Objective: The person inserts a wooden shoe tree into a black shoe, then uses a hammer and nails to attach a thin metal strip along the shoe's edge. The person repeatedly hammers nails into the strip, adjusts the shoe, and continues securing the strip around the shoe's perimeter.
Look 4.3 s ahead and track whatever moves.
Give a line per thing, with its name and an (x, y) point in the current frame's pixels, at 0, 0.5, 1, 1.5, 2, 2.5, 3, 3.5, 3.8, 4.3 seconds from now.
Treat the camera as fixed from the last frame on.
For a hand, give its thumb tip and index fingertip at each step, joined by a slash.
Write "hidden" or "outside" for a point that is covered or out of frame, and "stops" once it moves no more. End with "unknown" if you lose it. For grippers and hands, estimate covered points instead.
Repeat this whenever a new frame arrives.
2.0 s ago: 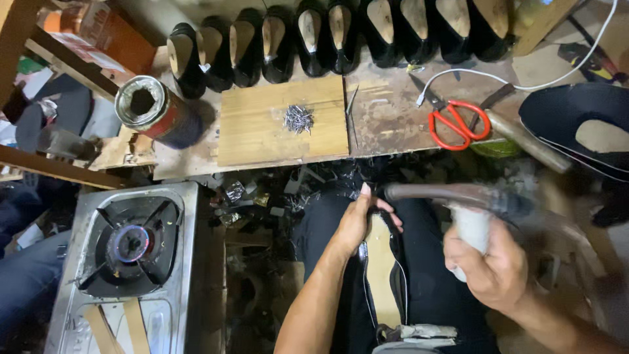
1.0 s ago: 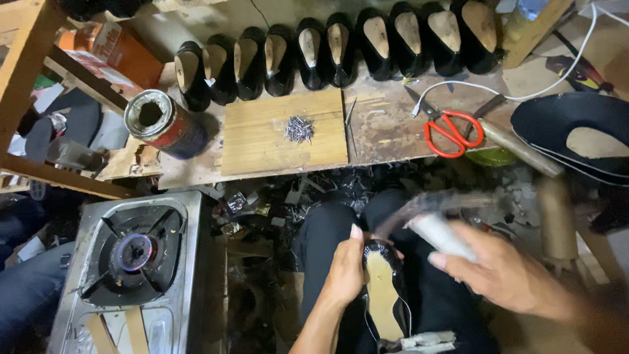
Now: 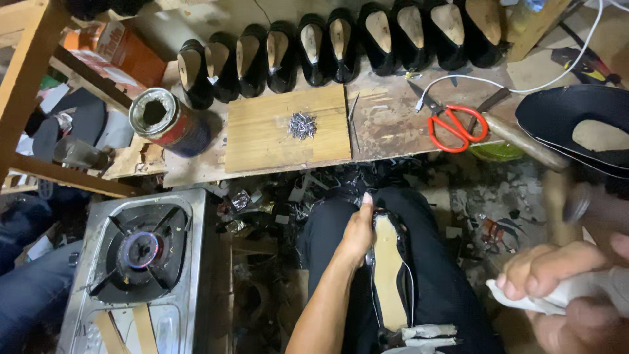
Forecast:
hammer with white-wrapped handle: (580, 280) (490, 249) (422, 149) (404, 144) stops
black shoe on wooden last: (390, 270) (390, 270) (392, 268) (388, 270) (396, 269) (394, 263) (381, 254) (400, 260) (400, 264) (423, 281)
metal pincers with white-wrapped handles: (418, 335) (418, 335) (418, 335) (418, 335) (436, 339) (432, 349) (463, 333) stops
left hand: (367, 198)/(385, 220) (365, 197)/(383, 215) (370, 196)/(394, 212) (364, 198)/(385, 208) (363, 206)/(384, 205) (370, 203)/(389, 199) (313, 190)/(343, 178) (324, 188)/(365, 177) (332, 189)/(369, 186) (378, 250)/(380, 218)
right hand: (544, 310)/(534, 286) (455, 257)/(455, 246) (415, 160)/(422, 131) (410, 224)/(409, 212) (458, 343)/(440, 340) (455, 353)/(438, 334) (444, 299)/(438, 273) (424, 315)/(439, 281) (420, 323)/(434, 285) (422, 304)/(424, 234)

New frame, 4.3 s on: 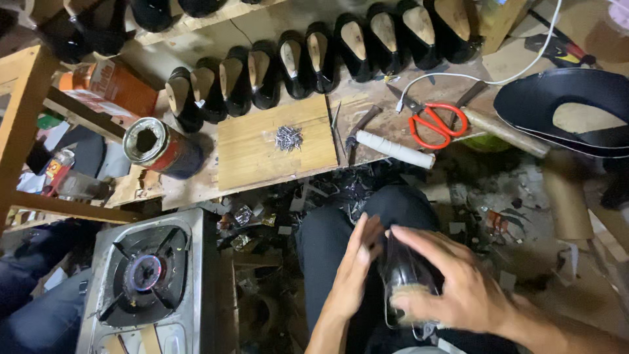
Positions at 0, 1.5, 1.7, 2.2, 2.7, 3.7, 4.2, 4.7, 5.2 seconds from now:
black shoe on wooden last: (407, 278) (409, 296) (410, 296) (419, 297) (404, 290) (404, 295) (407, 295) (407, 293) (404, 289)
left hand: (362, 251)/(365, 220) (417, 283)/(392, 222) (419, 283)/(392, 221) (430, 277)/(397, 220) (407, 275)/(380, 217) (407, 282)/(388, 224) (416, 292)/(390, 228) (413, 294)/(394, 232) (407, 278)/(386, 227)
right hand: (407, 301)/(402, 231) (418, 247)/(415, 238) (421, 253)/(410, 238) (435, 254)/(429, 243) (423, 266)/(405, 229) (424, 260)/(417, 245) (415, 275)/(403, 240) (410, 282)/(395, 245) (403, 266)/(392, 235)

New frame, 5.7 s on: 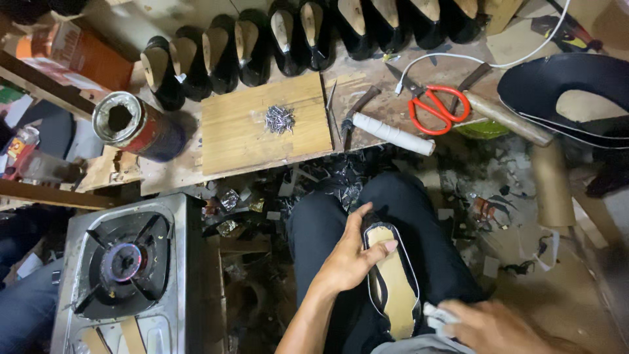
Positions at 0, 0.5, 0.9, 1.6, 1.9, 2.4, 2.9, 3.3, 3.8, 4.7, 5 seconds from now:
black shoe on wooden last: (392, 276) (408, 281) (405, 278) (386, 265) (375, 266) (406, 276) (419, 282) (402, 272) (395, 277) (399, 284) (394, 283)
metal pincers with white-wrapped handles: (441, 319) (442, 272) (431, 256) (301, 111) (315, 142) (445, 253) (469, 252) (429, 244) (408, 252) (437, 258) (420, 270)
left hand: (391, 246)/(367, 206) (409, 258)/(384, 212) (399, 254)/(380, 210) (371, 229)/(357, 201) (361, 231)/(341, 200) (404, 253)/(380, 208) (427, 263)/(400, 216) (398, 251)/(372, 204) (390, 250)/(369, 207) (387, 256)/(370, 221) (386, 252)/(368, 221)
right hand: (459, 332)/(451, 310) (456, 286)/(442, 279) (423, 265)/(426, 263) (319, 127)/(319, 125) (330, 158)/(333, 157) (453, 271)/(443, 277) (471, 262)/(479, 272) (419, 253)/(416, 242) (400, 258)/(407, 242) (433, 257)/(434, 271) (415, 273)/(408, 279)

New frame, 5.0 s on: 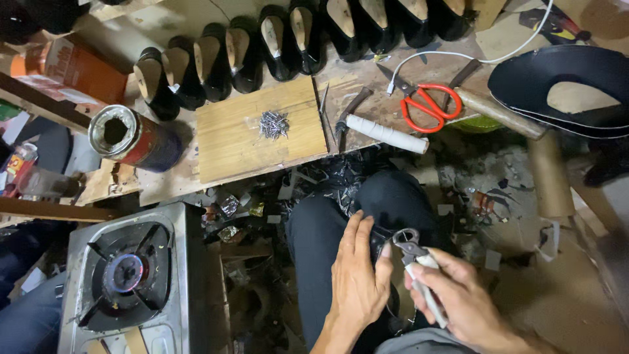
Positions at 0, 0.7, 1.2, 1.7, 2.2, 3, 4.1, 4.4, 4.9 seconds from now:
black shoe on wooden last: (395, 279) (407, 286) (398, 284) (410, 288) (408, 283) (405, 280) (407, 281) (405, 267) (395, 247)
metal pincers with white-wrapped handles: (420, 265) (440, 265) (427, 275) (451, 266) (437, 264) (428, 264) (446, 261) (445, 258) (490, 254)
left hand: (386, 249)/(367, 219) (396, 256)/(382, 219) (384, 259)/(373, 224) (409, 267)/(386, 220) (404, 262)/(384, 219) (389, 258)/(382, 220) (391, 262)/(387, 229) (415, 285)/(373, 233) (382, 267)/(366, 245)
right hand: (416, 268)/(409, 275) (437, 273)/(423, 272) (420, 286)/(414, 285) (445, 280)/(431, 270) (426, 272)/(428, 281) (422, 275)/(420, 280) (436, 267)/(437, 278) (445, 261)/(438, 265) (482, 262)/(474, 261)

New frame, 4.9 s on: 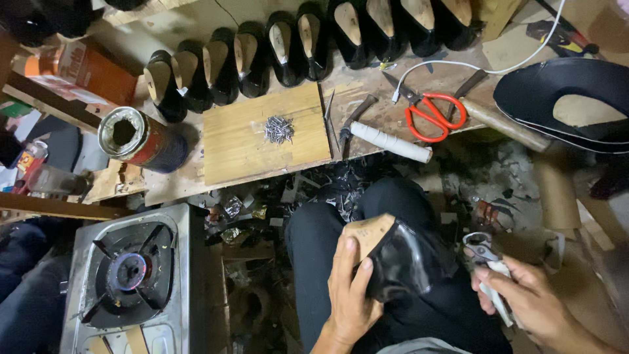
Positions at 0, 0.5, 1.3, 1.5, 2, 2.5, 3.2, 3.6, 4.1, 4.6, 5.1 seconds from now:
black shoe on wooden last: (395, 259) (394, 220) (363, 226) (365, 228) (366, 223) (368, 222) (368, 217) (368, 213) (368, 212) (365, 216) (364, 215)
metal pincers with white-wrapped handles: (492, 267) (470, 273) (371, 270) (365, 262) (362, 257) (368, 256) (373, 251) (377, 245) (386, 241) (396, 229) (398, 226)
left hand: (382, 278)/(366, 257) (356, 275)/(363, 229) (331, 269)/(326, 239) (333, 269)/(326, 239) (337, 242)/(338, 222) (340, 252)/(345, 226) (349, 237)/(353, 214) (353, 233)/(353, 206) (361, 227)/(353, 200) (358, 227)/(355, 201) (366, 222)/(354, 199)
right hand: (484, 276)/(477, 274) (452, 282)/(452, 277) (372, 282)/(362, 257) (383, 283)/(365, 247) (374, 273)/(366, 247) (389, 274)/(371, 241) (393, 263)/(377, 235) (391, 253)/(379, 228) (394, 255)/(387, 237) (405, 240)/(393, 211) (411, 246)/(405, 218)

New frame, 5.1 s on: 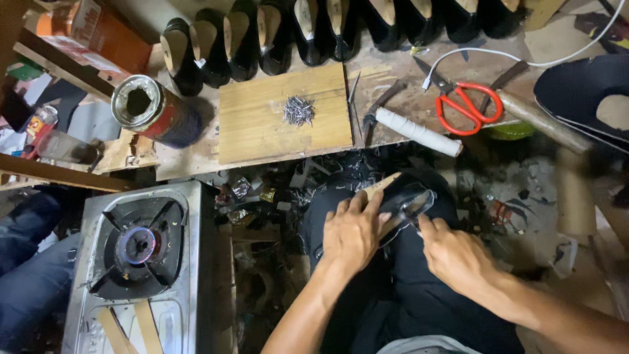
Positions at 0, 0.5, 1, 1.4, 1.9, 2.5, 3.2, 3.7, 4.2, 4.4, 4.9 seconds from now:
black shoe on wooden last: (385, 211) (386, 214) (386, 209) (388, 205) (381, 206) (380, 211) (383, 209) (402, 202) (387, 196) (387, 201) (394, 210)
metal pincers with white-wrapped handles: (418, 224) (433, 224) (431, 216) (425, 217) (419, 231) (382, 247) (385, 248) (400, 285) (425, 260) (408, 253) (404, 255)
left hand: (387, 219)/(376, 194) (390, 220)/(378, 189) (394, 206)/(379, 182) (393, 208)/(377, 176) (357, 241)/(343, 202) (352, 243)/(341, 206) (346, 249)/(343, 206) (422, 196)/(424, 153) (367, 236)/(362, 201) (359, 244)/(357, 209) (363, 252)/(372, 215)
right hand: (430, 246)/(426, 217) (438, 233)/(430, 223) (440, 231)/(433, 208) (420, 222)/(432, 224) (419, 239)/(428, 240) (382, 252)/(392, 249) (382, 256)/(396, 255) (401, 292)/(408, 297) (423, 269)/(419, 276) (411, 267)/(401, 254) (409, 270)/(404, 237)

